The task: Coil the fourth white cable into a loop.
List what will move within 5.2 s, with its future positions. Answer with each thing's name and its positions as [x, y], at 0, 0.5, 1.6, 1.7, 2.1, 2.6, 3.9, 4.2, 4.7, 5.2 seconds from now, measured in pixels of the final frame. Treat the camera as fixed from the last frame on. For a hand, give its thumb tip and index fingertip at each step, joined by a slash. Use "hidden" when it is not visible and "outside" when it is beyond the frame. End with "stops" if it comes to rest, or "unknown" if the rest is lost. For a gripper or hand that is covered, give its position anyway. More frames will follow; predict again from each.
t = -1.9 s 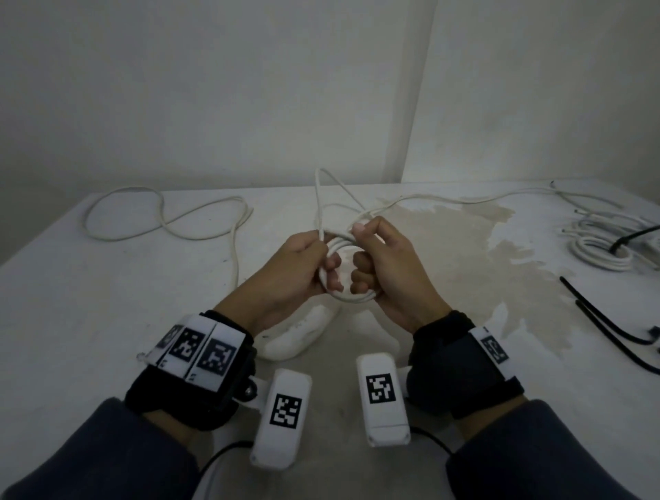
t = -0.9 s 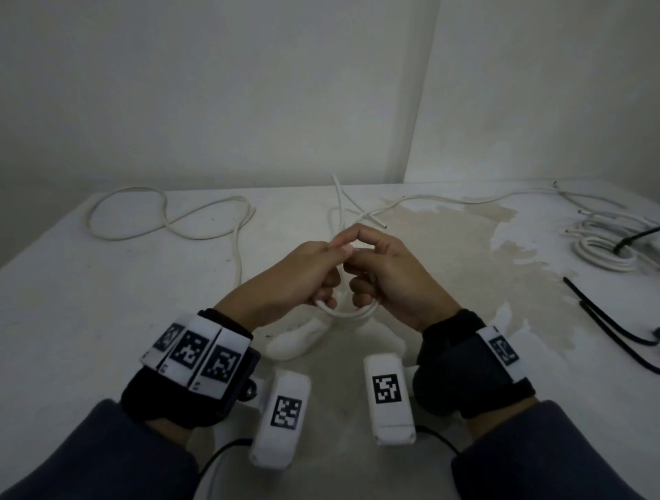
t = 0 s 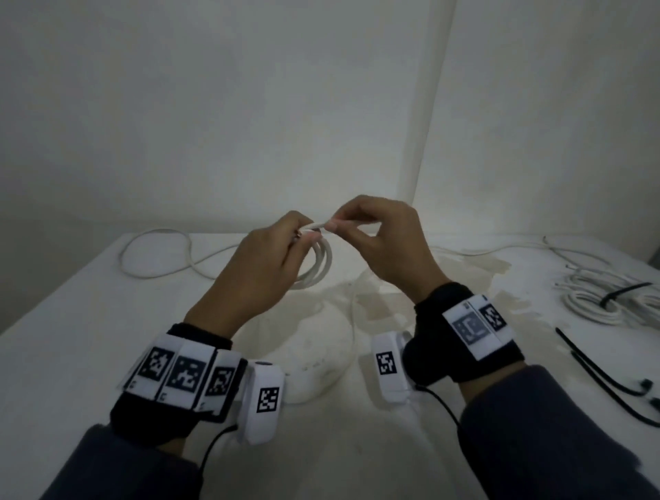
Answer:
short white cable: [312, 260] [290, 231] [400, 290] [417, 287] [386, 294] [367, 301] [357, 310] [338, 302] [342, 314] [342, 319]
left hand: [316, 228]/[316, 235] [259, 190]/[281, 202] [345, 261]/[360, 291] [369, 297]/[373, 341] [341, 285]/[352, 298] [336, 272]/[349, 268] [348, 269]/[362, 276] [326, 262]/[340, 272] [348, 267]/[353, 282] [353, 275]/[355, 288]
right hand: [326, 222]/[329, 224] [313, 204]/[310, 220] [433, 264]/[425, 286] [451, 269]/[439, 289] [420, 269]/[407, 291] [390, 265]/[377, 289] [363, 276]/[352, 277] [400, 262]/[357, 274] [375, 275]/[377, 279] [395, 263]/[396, 265]

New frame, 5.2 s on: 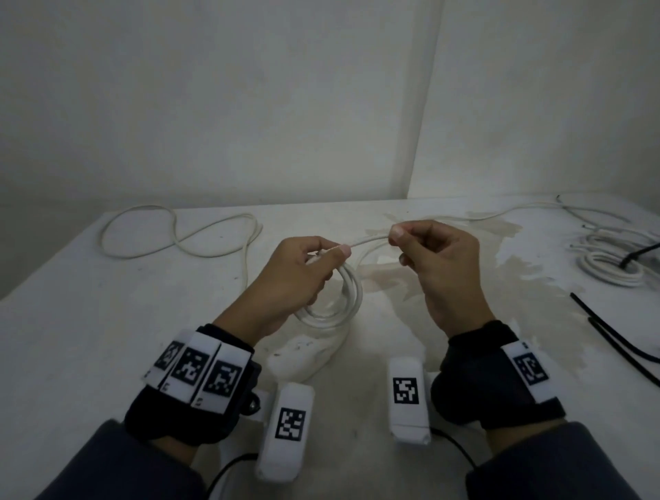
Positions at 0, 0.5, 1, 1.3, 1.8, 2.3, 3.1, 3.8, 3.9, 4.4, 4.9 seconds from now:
short white cable: [334, 294] [319, 262] [356, 292] [347, 313] [327, 290] [328, 289] [335, 288] [338, 285] [336, 287] [328, 286] [344, 286]
left hand: [344, 245]/[347, 260] [286, 214]/[307, 225] [342, 277]/[337, 262] [362, 250]/[368, 290] [308, 243]/[313, 274] [303, 241]/[304, 278] [316, 234]/[321, 277] [310, 233]/[319, 270] [307, 239]/[313, 273] [294, 242]/[302, 274] [321, 250]/[337, 274]
right hand: [393, 230]/[393, 232] [338, 252]/[345, 262] [358, 257]/[368, 268] [346, 268]/[353, 270] [332, 274]/[330, 255] [342, 301]/[343, 282] [339, 302]/[347, 292] [334, 274]/[351, 287] [332, 274]/[354, 282] [338, 283]/[345, 283] [353, 272]/[349, 248]

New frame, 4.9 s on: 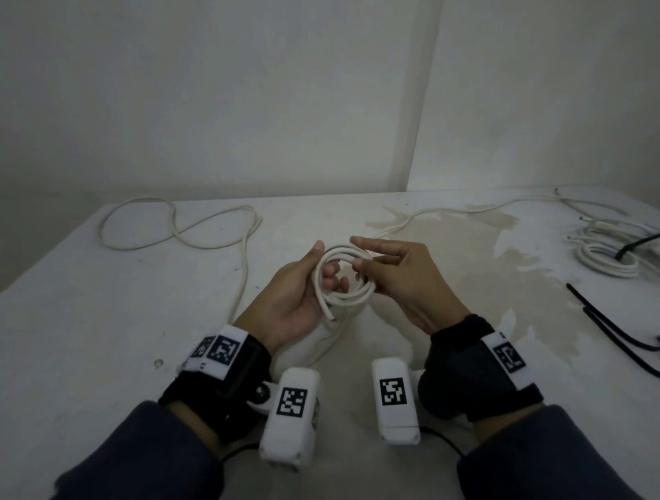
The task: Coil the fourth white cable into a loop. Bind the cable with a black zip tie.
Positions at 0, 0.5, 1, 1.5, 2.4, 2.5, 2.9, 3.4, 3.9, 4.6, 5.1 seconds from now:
short white cable: [344, 276] [371, 290] [458, 310] [463, 311] [345, 296] [345, 296] [352, 303] [354, 305] [355, 310] [359, 306] [362, 298]
black zip tie: [613, 326] [613, 326] [611, 324] [609, 323] [380, 258] [383, 265] [398, 238] [369, 247] [371, 269] [344, 255] [370, 260]
left hand: [321, 241]/[337, 264] [363, 241]/[373, 270] [447, 259]/[457, 287] [455, 264]/[464, 290] [338, 249]/[336, 275] [339, 249]/[337, 275] [348, 255]/[348, 281] [341, 254]/[349, 280] [343, 258]/[351, 282] [351, 253]/[350, 265] [345, 246]/[366, 258]
right hand: [353, 262]/[349, 239] [381, 278]/[378, 260] [488, 279]/[474, 274] [596, 320]/[607, 313] [358, 254]/[380, 277] [362, 260]/[378, 285] [393, 242]/[369, 236] [364, 250]/[354, 250] [355, 285]/[353, 268] [354, 282]/[354, 263] [370, 247]/[358, 232]

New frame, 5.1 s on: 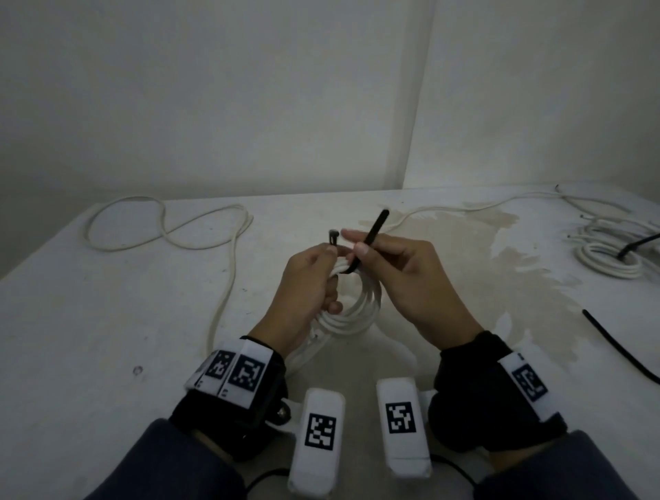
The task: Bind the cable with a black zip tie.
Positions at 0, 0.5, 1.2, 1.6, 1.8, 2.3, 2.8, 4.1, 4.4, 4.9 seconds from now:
short white cable: [351, 301] [346, 304] [349, 303] [350, 303] [350, 304] [358, 307] [374, 330] [373, 318] [378, 323] [379, 324]
black zip tie: [357, 263] [354, 269] [364, 276] [366, 276] [367, 276] [378, 275] [382, 280] [387, 242] [397, 246] [399, 245]
left hand: [333, 247]/[354, 260] [333, 249]/[354, 258] [342, 247]/[360, 251] [343, 248]/[363, 250] [346, 248]/[364, 250] [358, 253]/[373, 268] [375, 268]/[393, 292] [379, 269]/[373, 275] [391, 273]/[374, 290] [396, 277]/[380, 287]
right hand: [357, 248]/[345, 233] [374, 234]/[365, 204] [361, 249]/[354, 234] [361, 248]/[351, 236] [362, 248]/[353, 237] [372, 242]/[369, 247] [389, 243]/[385, 247] [371, 248]/[365, 249] [383, 245]/[378, 255] [378, 245]/[378, 259]

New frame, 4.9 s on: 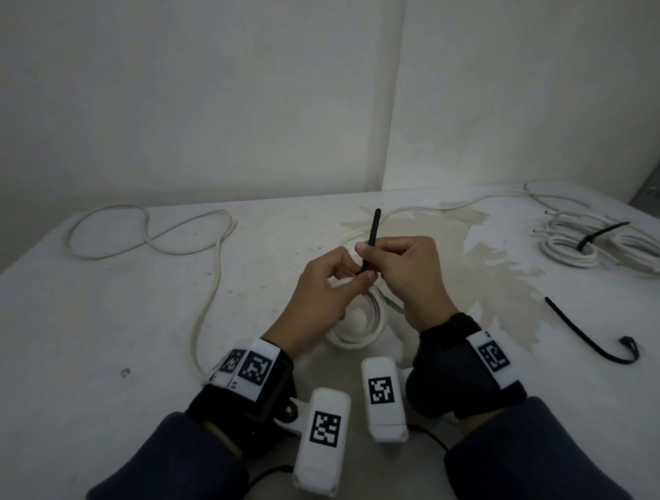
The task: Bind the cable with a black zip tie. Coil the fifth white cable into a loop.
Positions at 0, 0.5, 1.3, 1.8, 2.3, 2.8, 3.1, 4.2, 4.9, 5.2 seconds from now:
short white cable: [357, 316] [386, 307] [520, 241] [506, 233] [496, 229] [485, 226] stops
black zip tie: [371, 241] [412, 236] [559, 207] [516, 214] [516, 217] stops
long white cable: [433, 209] [433, 209] [433, 209] [434, 199] [410, 225] [377, 245] [339, 242] [320, 258] [290, 257] [286, 257]
left hand: [372, 272]/[358, 282] [414, 258]/[398, 273] [405, 225]/[384, 213] [370, 201]/[379, 195] [429, 209]/[407, 221] [340, 241]/[314, 281] [343, 226]/[372, 264] [330, 245]/[335, 293] [286, 241]/[290, 241] [288, 257]/[292, 244]
right hand: [355, 244]/[356, 257] [398, 241]/[405, 252] [535, 233]/[536, 235] [527, 219]/[537, 228] [457, 190]/[457, 194] [397, 247]/[390, 230] [360, 241]/[360, 235] [373, 244]/[367, 232] [429, 234]/[413, 245] [389, 243]/[379, 232]

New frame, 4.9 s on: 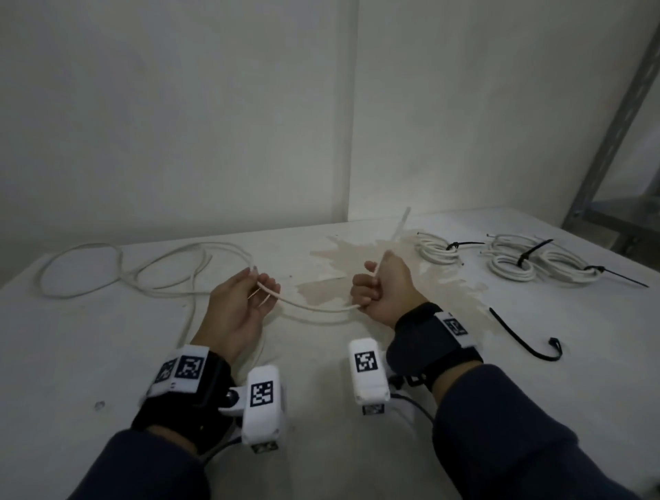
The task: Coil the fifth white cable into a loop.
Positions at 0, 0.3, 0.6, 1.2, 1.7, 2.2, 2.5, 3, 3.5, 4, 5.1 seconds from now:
long white cable: [263, 287] [257, 287] [260, 273] [273, 259] [262, 260] [280, 275] [284, 274] [287, 253] [292, 249] [292, 254] [277, 267]
left hand: [257, 271]/[260, 270] [259, 285]/[262, 273] [263, 283]/[267, 269] [320, 307]/[322, 302] [282, 273]/[285, 278] [317, 303]/[328, 292] [319, 311]/[325, 296] [296, 284]/[306, 273] [301, 288]/[317, 279] [297, 282]/[314, 279] [316, 274]/[323, 273]
right hand: [384, 259]/[370, 269] [350, 268]/[341, 259] [332, 274]/[348, 282] [302, 273]/[307, 266] [309, 301]/[313, 295] [329, 267]/[319, 267] [352, 269]/[341, 272] [319, 273]/[306, 285] [324, 287]/[313, 268] [328, 293]/[306, 274] [318, 290]/[320, 283]

